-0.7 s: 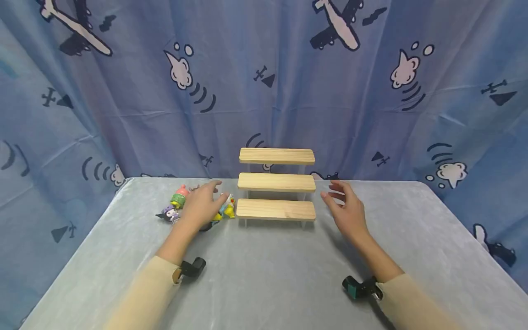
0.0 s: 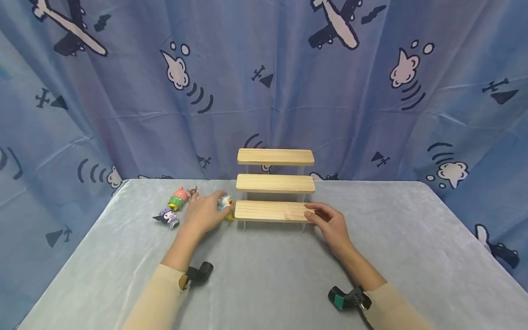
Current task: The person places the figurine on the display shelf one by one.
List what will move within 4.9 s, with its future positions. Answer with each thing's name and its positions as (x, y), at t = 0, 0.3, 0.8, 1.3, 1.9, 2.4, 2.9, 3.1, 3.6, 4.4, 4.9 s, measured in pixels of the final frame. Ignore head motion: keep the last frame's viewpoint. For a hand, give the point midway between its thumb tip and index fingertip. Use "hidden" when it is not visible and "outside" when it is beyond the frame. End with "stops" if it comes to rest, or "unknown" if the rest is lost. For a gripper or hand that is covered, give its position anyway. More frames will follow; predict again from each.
yellow Pikachu figurine with white hood: (227, 205) (226, 206) (225, 203) (224, 199) (226, 192) (226, 189) (228, 190) (228, 190) (229, 190) (227, 185) (237, 185)
left hand: (239, 199) (239, 200) (239, 200) (237, 195) (237, 189) (235, 182) (238, 184) (239, 183) (241, 182) (240, 179) (250, 181)

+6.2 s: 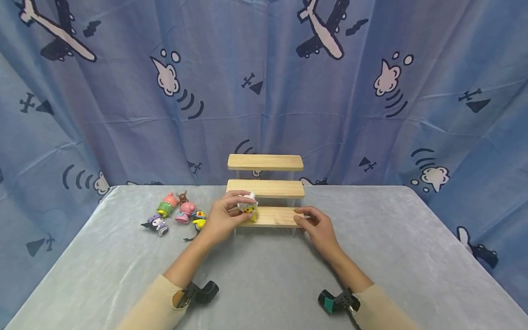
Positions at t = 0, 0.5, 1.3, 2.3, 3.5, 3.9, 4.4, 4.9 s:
yellow Pikachu figurine with white hood: (248, 207) (249, 207) (248, 207) (268, 207) (283, 207) stops
left hand: (263, 208) (262, 203) (258, 204) (278, 204) (287, 203) (259, 201) (223, 199) (214, 204)

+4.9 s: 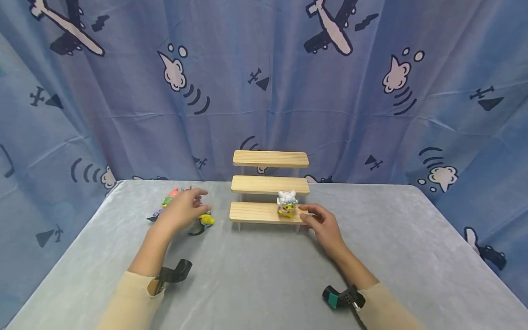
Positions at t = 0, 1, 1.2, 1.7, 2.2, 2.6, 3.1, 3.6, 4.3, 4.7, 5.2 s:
yellow Pikachu figurine with dark hood: (206, 218) (211, 216) (213, 215) (213, 216) (213, 217) (214, 216) (214, 215) (217, 203) (230, 196) (240, 197) (250, 207)
left hand: (219, 200) (224, 205) (226, 204) (226, 208) (228, 210) (229, 213) (228, 210) (232, 197) (243, 191) (253, 192) (263, 204)

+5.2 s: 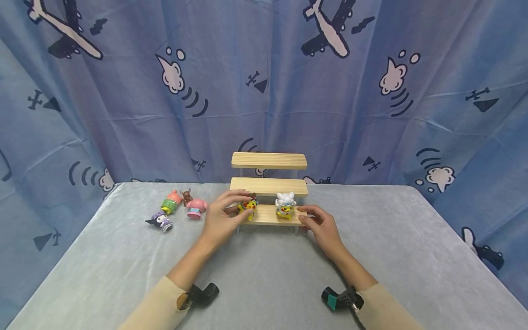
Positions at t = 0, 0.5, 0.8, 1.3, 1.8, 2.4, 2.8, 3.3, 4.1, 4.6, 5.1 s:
yellow Pikachu figurine with dark hood: (248, 208) (251, 210) (250, 211) (251, 209) (253, 205) (257, 209) (255, 207) (259, 203) stops
left hand: (261, 205) (263, 208) (264, 207) (265, 206) (263, 204) (270, 209) (266, 208) (269, 205) (271, 204) (269, 201) (240, 179)

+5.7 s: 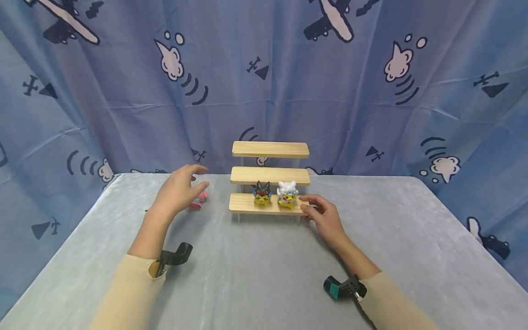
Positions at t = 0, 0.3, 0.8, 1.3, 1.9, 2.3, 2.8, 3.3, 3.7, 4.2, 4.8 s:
pink My Melody figurine: (199, 199) (199, 199) (199, 199) (201, 196) (202, 195) (204, 193) (212, 198) (214, 196) (214, 195) (212, 194) (210, 191)
left hand: (217, 177) (213, 182) (213, 186) (215, 191) (215, 193) (218, 188) (217, 187) (228, 194) (228, 192) (227, 194) (225, 189)

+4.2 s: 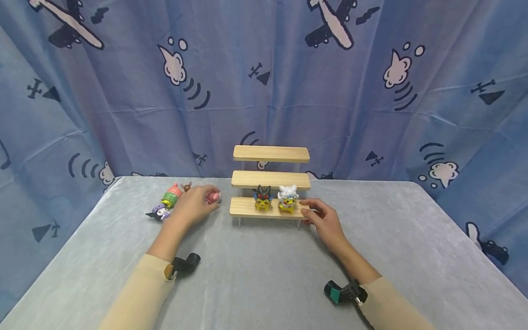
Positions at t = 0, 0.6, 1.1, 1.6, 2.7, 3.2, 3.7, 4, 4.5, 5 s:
pink My Melody figurine: (213, 197) (211, 194) (216, 194) (215, 194) (214, 189) (215, 178) (228, 170) (239, 170) (246, 173) (248, 173)
left hand: (228, 197) (226, 192) (230, 187) (229, 189) (224, 187) (226, 176) (237, 168) (248, 167) (257, 172) (255, 166)

